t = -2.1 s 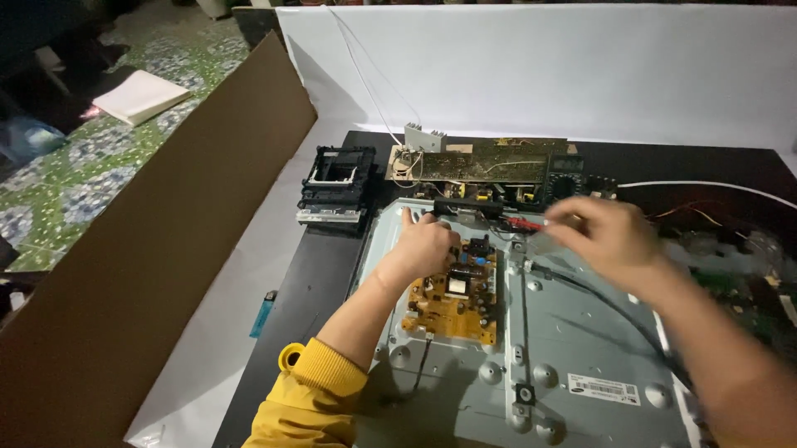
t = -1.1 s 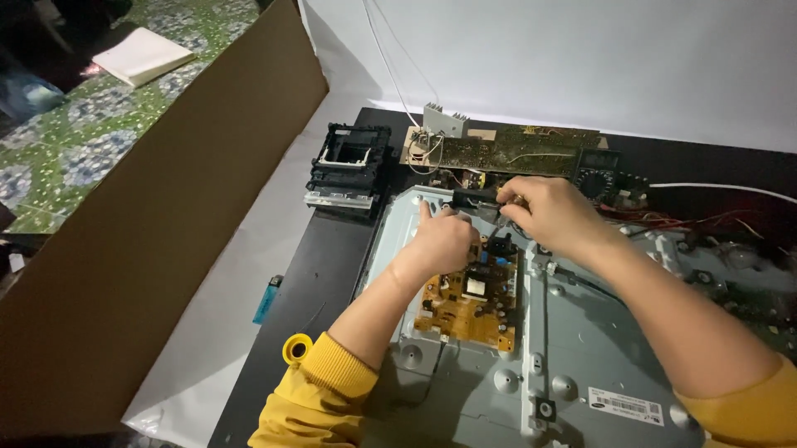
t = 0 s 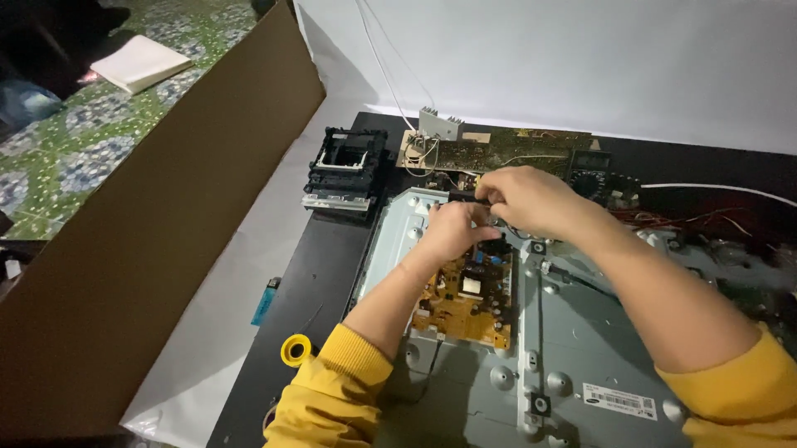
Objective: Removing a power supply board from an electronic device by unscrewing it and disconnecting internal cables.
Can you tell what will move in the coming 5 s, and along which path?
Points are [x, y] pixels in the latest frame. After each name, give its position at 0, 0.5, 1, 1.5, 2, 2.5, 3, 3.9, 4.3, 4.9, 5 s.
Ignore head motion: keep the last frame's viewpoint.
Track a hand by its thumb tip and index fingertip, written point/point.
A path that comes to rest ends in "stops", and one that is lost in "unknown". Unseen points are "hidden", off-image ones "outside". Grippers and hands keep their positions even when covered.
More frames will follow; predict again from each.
yellow and green power supply board: [467, 290] [467, 290] [467, 290] [467, 290] [467, 290] [469, 286] [469, 287] [464, 266] [445, 220] [470, 324] [472, 337]
slim metal screwdriver: hidden [491, 217] [488, 215] [493, 221] [578, 259] hidden hidden hidden [578, 276] [552, 282] [555, 293]
left hand: [499, 233]/[484, 228] [493, 241]/[484, 230] [489, 245]/[483, 233] [493, 234]/[488, 224] [507, 266]/[500, 243] [468, 295]/[470, 260] [467, 298]/[468, 269] [468, 275]/[464, 252] [446, 234]/[445, 200] [459, 349]/[461, 320] [463, 357]/[463, 330]
right hand: [490, 200]/[489, 205] [490, 206]/[490, 206] [490, 213]/[487, 209] [501, 216]/[495, 222] [580, 213]/[576, 200] [507, 328]/[506, 285] [499, 332]/[501, 284] [511, 318]/[514, 272] [589, 305]/[582, 270] [554, 296]/[552, 271] [550, 301]/[545, 276]

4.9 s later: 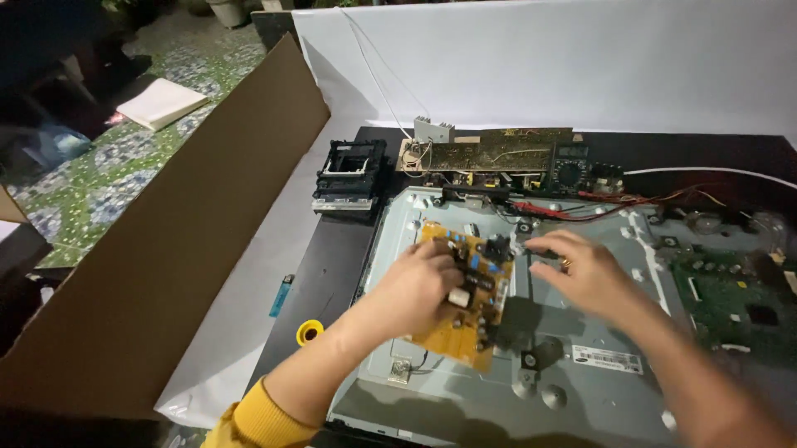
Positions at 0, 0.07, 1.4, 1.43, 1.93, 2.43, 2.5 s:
yellow and green power supply board: [461, 295] [463, 307] [460, 333] [460, 334] [459, 348] [459, 366] [461, 363]
left hand: [451, 317]/[452, 291] [455, 324]/[454, 300] [451, 340]/[459, 314] [450, 341]/[459, 315] [450, 352]/[460, 329] [449, 359]/[470, 343] [453, 351]/[469, 341]
right hand: [535, 267]/[532, 244] [532, 271]/[526, 250] [529, 316]/[494, 288] [529, 319]/[495, 290] [527, 336]/[501, 316] [544, 362]/[521, 358] [546, 358]/[524, 356]

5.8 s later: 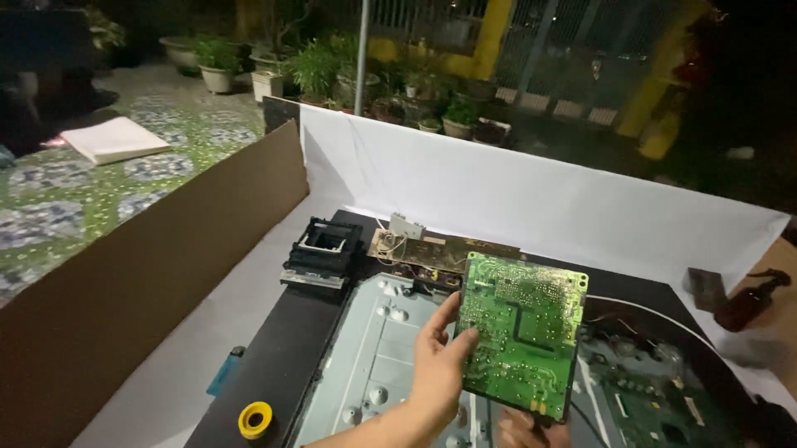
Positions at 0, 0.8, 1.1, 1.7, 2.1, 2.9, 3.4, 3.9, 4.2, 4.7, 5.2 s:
yellow and green power supply board: [521, 336] [519, 334] [503, 336] [508, 339] [511, 340] [516, 357] [513, 349] [471, 326] [441, 327] [433, 351] [471, 346]
slim metal screwdriver: hidden [536, 434] outside outside outside outside outside hidden hidden hidden hidden
left hand: [479, 337]/[456, 294] [483, 333]/[465, 292] [476, 337]/[452, 298] [479, 337]/[456, 299] [480, 339]/[458, 299] [484, 356]/[460, 313] [502, 357]/[458, 305] [503, 372]/[424, 294] [479, 385]/[420, 293] [477, 445]/[458, 419] [496, 442]/[438, 296]
right hand: [555, 387]/[524, 414] [532, 407]/[511, 410] [525, 407]/[497, 410] [521, 419]/[514, 427] [528, 426]/[517, 428] [526, 432]/[515, 439] [529, 426]/[504, 433] [516, 386]/[498, 382] [490, 390]/[481, 375] [474, 431]/[471, 404] [475, 444]/[469, 407]

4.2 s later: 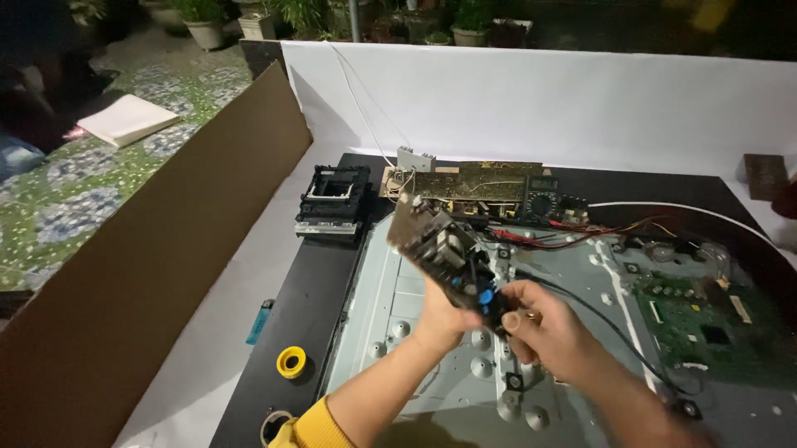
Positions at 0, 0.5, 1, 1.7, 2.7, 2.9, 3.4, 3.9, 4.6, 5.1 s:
yellow and green power supply board: [448, 259] [446, 283] [480, 274] [526, 260] [450, 253] [432, 252] [423, 264] [415, 265] [445, 259] [492, 240]
left hand: [485, 313]/[422, 227] [497, 366]/[478, 343] [503, 366]/[432, 229] [548, 320]/[469, 212] [453, 279]/[452, 226] [441, 293]/[457, 233] [413, 304]/[475, 247] [415, 304]/[444, 245] [463, 283]/[416, 243] [481, 278]/[438, 248]
right hand: [506, 314]/[498, 300] [491, 354]/[488, 329] [495, 365]/[489, 331] [523, 336]/[511, 330] [481, 309]/[484, 303] [474, 317]/[478, 305] [471, 338]/[466, 303] [470, 342]/[463, 309] [497, 307]/[503, 300] [551, 253]/[557, 236]

